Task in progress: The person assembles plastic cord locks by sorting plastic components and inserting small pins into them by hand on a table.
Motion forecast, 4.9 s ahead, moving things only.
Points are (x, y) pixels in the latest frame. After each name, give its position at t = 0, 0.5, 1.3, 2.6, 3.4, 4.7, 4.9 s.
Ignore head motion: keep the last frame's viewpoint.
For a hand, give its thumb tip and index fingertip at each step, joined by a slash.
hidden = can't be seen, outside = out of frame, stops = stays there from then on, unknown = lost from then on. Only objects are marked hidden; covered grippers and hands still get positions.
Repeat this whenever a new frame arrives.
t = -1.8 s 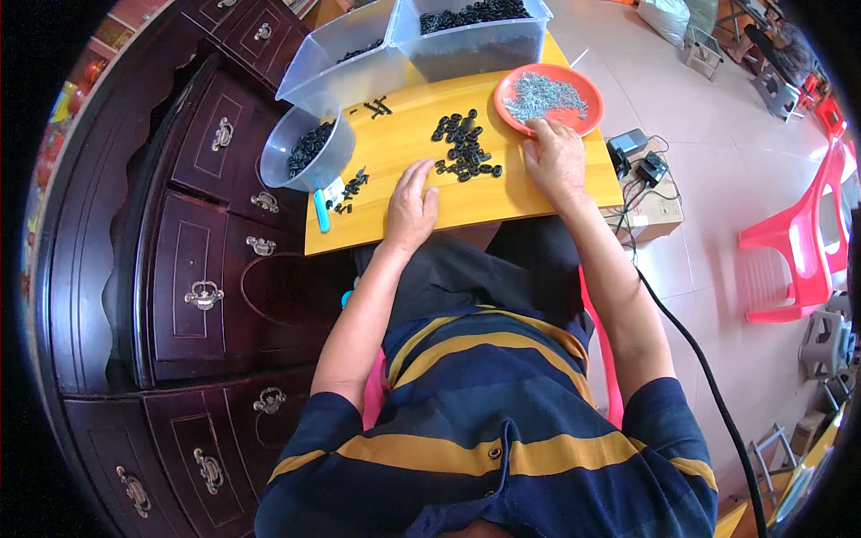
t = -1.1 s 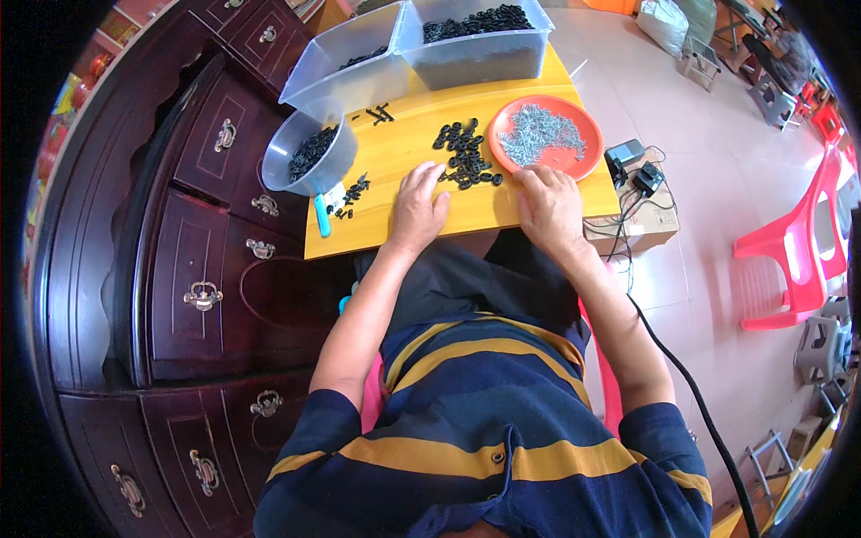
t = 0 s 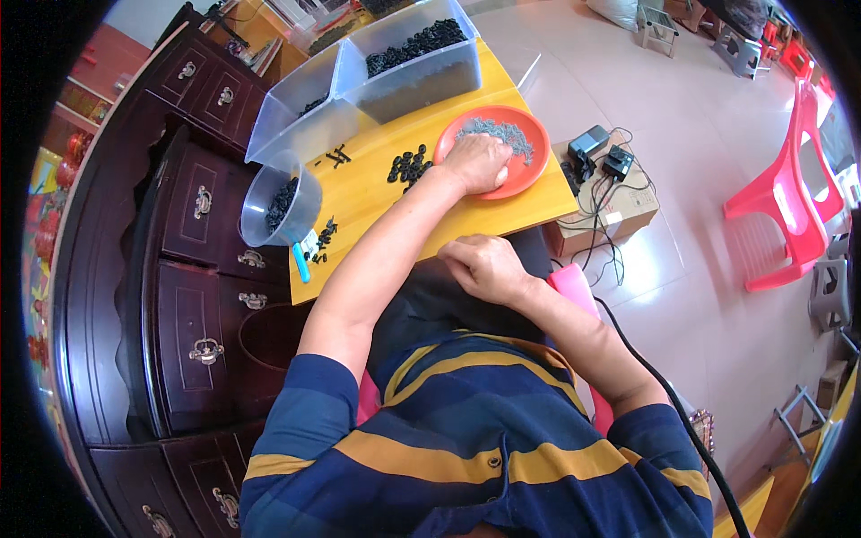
small metal pin: hidden hidden (452, 255) hidden hidden (418, 275) (416, 267)
left hand: (500, 165)/(496, 162) (452, 233)/(445, 229) (445, 252)/(444, 256) (415, 267)/(420, 269) (417, 266)/(423, 271) (406, 271)/(413, 276) (410, 269)/(413, 270)
right hand: (455, 266)/(449, 259) (469, 222)/(462, 232) (456, 246)/(457, 257) (415, 202)/(419, 197) (417, 188)/(424, 184) (429, 271)/(426, 275) (434, 260)/(431, 264)

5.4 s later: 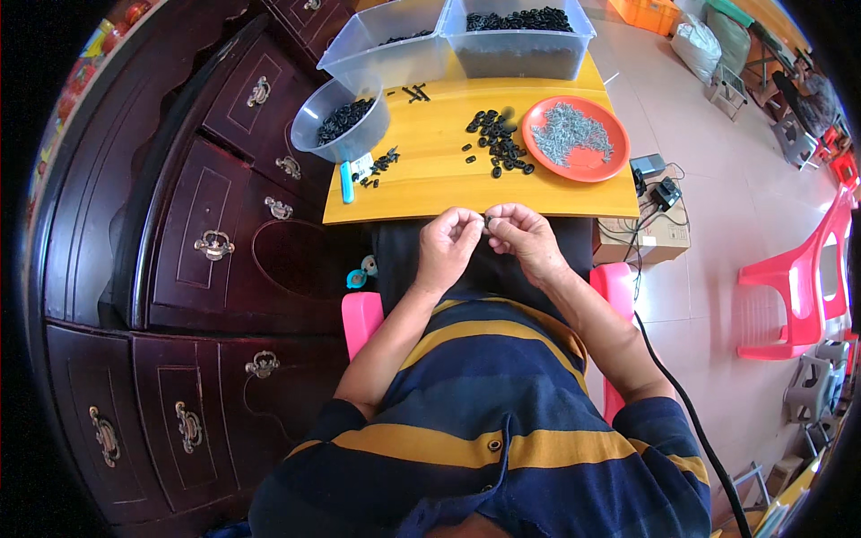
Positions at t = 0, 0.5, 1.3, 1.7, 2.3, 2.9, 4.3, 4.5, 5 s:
small metal pin: (483, 221) (482, 221) (503, 205) (512, 202) (516, 198) (510, 200) (496, 209) (494, 209) (489, 216)
small black cord lock insert: (488, 222) (488, 222) (509, 203) (517, 200) (521, 196) (514, 198) (502, 206) (500, 206) (494, 214)
black oval cord lock housing: hidden hidden hidden (495, 173) (493, 193) (495, 201) (474, 201) (472, 205) (478, 210)
left hand: (478, 223)/(478, 226) (477, 224)/(477, 226) (484, 193)/(483, 191) (500, 180)/(496, 167) (490, 195)/(493, 192) (493, 206)/(492, 197) (475, 206)/(475, 200) (475, 210)/(474, 198) (480, 221)/(480, 201)
right hand: (494, 222)/(489, 216) (491, 226)/(489, 219) (513, 204)/(511, 198) (521, 201)/(521, 196) (524, 198)/(525, 193) (518, 202)/(516, 196) (506, 208)/(504, 204) (504, 208)/(502, 202) (499, 215)/(498, 209)

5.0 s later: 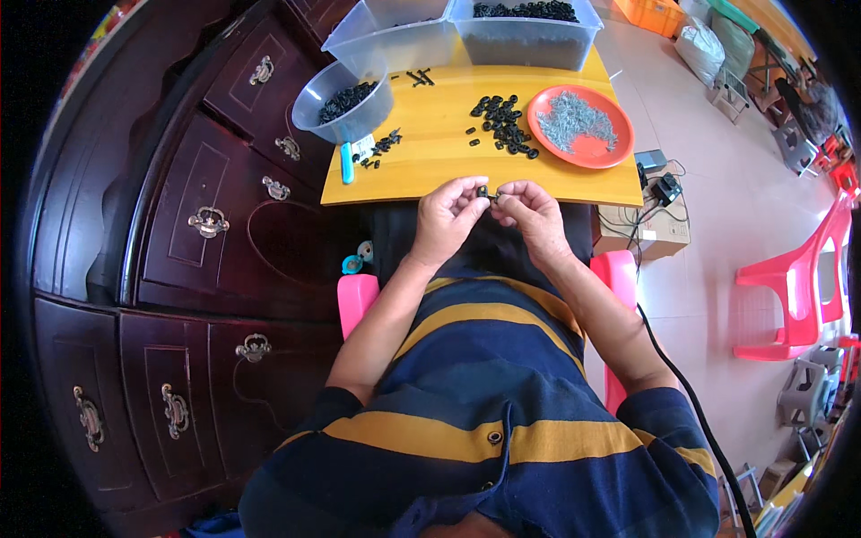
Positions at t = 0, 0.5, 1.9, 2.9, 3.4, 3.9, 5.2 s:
black oval cord lock housing: (482, 191) (489, 197) (499, 200) hidden hidden hidden hidden
left hand: (483, 203)/(484, 182) (489, 207)/(492, 188) (503, 207)/(504, 191) (497, 213)/(502, 202) (400, 51)/(396, 37) (467, 151)/(468, 149) (462, 159)/(462, 158)
right hand: (503, 197)/(501, 192) (501, 200)/(499, 195) (512, 195)/(508, 199) (504, 200)/(503, 207) (772, 503)/(792, 482) unknown

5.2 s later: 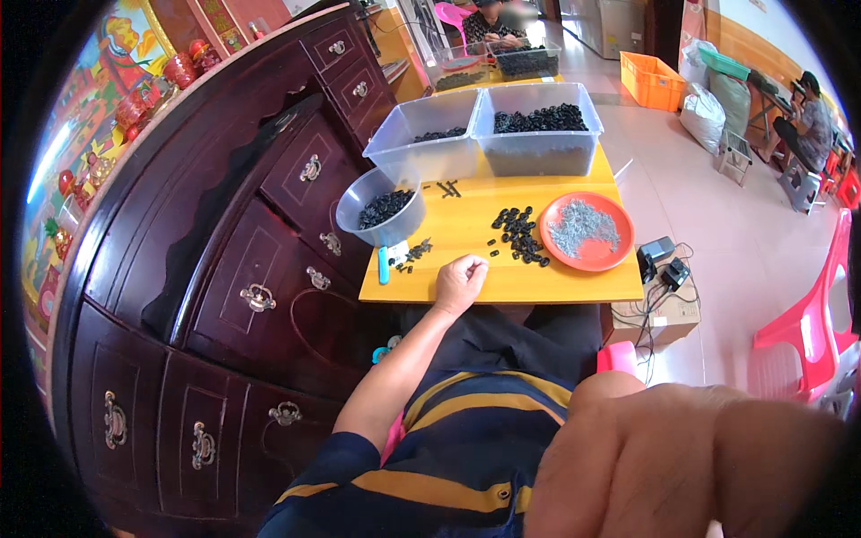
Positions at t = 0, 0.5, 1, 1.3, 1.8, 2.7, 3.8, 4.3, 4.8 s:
left hand: (484, 268)/(484, 267) (488, 268)/(488, 270) (472, 281)/(468, 289) (482, 275)/(480, 278) (526, 271)/(526, 251) (525, 304)/(523, 296) (599, 262)/(598, 259) (586, 234)/(589, 228) (481, 262)/(483, 257)

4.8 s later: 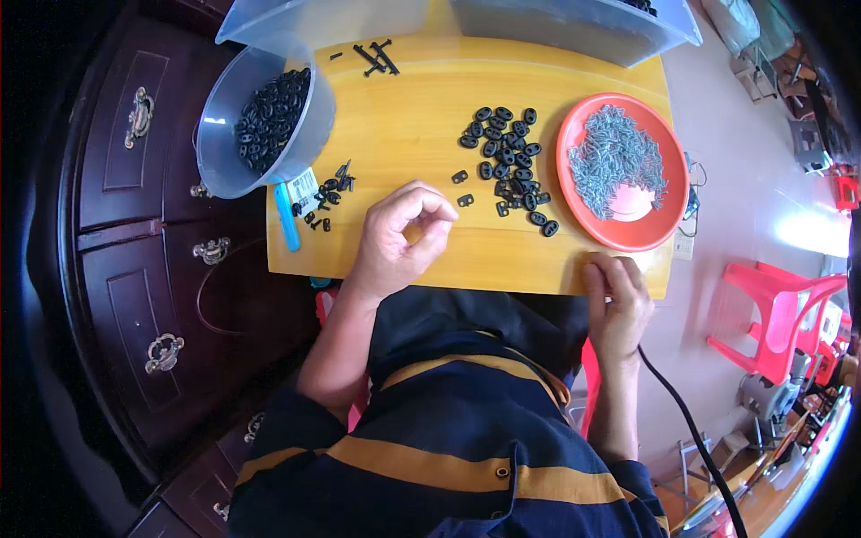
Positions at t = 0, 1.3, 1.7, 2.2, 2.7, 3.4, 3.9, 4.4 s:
small metal pin: hidden (428, 209) (461, 232) (465, 236) (467, 238) (533, 267) (562, 263) (537, 248)
small black cord lock insert: (465, 200) (454, 212) (481, 231) (482, 234) (477, 235) (542, 266) (570, 263) (544, 248)
black oval cord lock housing: hidden hidden hidden hidden hidden (538, 220) (536, 230) (495, 229)
left hand: (443, 222)/(447, 218) (423, 210)/(422, 197) (452, 230)/(453, 214) (455, 235)/(460, 215) (458, 238)/(463, 216) (489, 262)/(499, 231) (531, 235)/(535, 223) (489, 230)/(499, 216)
right hand: (593, 270)/(597, 262) (461, 216)/(472, 211) (484, 236)/(493, 224) (485, 240)/(481, 228) (480, 243)/(474, 230) (543, 275)/(543, 259) (573, 272)/(574, 255) (547, 256)/(547, 239)

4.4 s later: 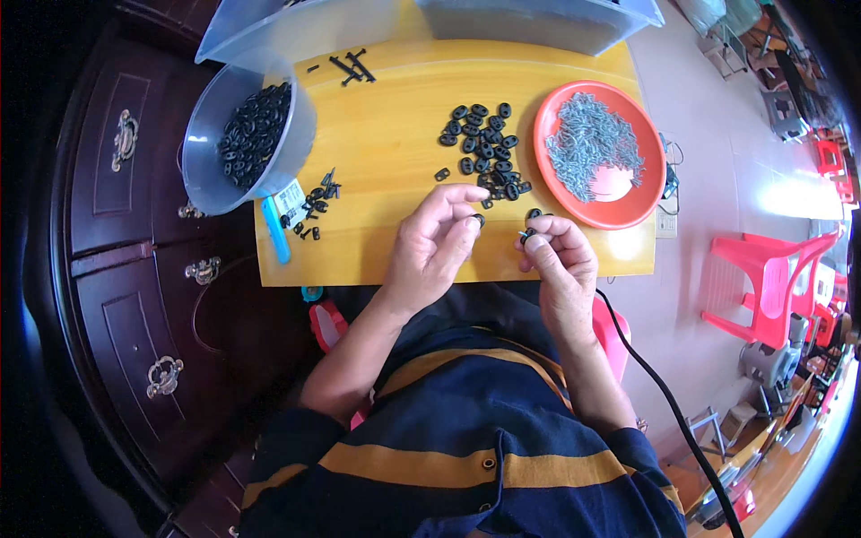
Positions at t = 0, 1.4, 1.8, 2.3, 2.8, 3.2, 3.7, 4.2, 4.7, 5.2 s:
small metal pin: (522, 234) (505, 229) (498, 232) (496, 235) hidden hidden hidden hidden hidden hidden
small black cord lock insert: (529, 234) (512, 231) (505, 234) (502, 236) (501, 235) (499, 237) (496, 239) (494, 238) (488, 231) (483, 232)
black oval cord lock housing: (479, 219) (475, 223) (481, 228) (485, 233) (484, 235) (484, 238) (486, 240) (486, 240) (484, 231) (482, 233)
left hand: (473, 222)/(482, 207) (478, 233)/(479, 213) (480, 243)/(487, 214) (483, 248)/(496, 220) (484, 249)/(496, 222) (484, 250)/(496, 225) (486, 253)/(497, 226) (486, 254)/(499, 227) (494, 250)/(491, 196) (485, 238)/(485, 214)
right hand: (533, 240)/(530, 224) (516, 238)/(514, 223) (511, 241)/(508, 225) (508, 242)/(504, 229) (505, 242)/(501, 229) (506, 242)/(500, 231) (503, 243)/(498, 236) (501, 243)/(496, 235) (498, 228)/(485, 231) (508, 222)/(491, 225)

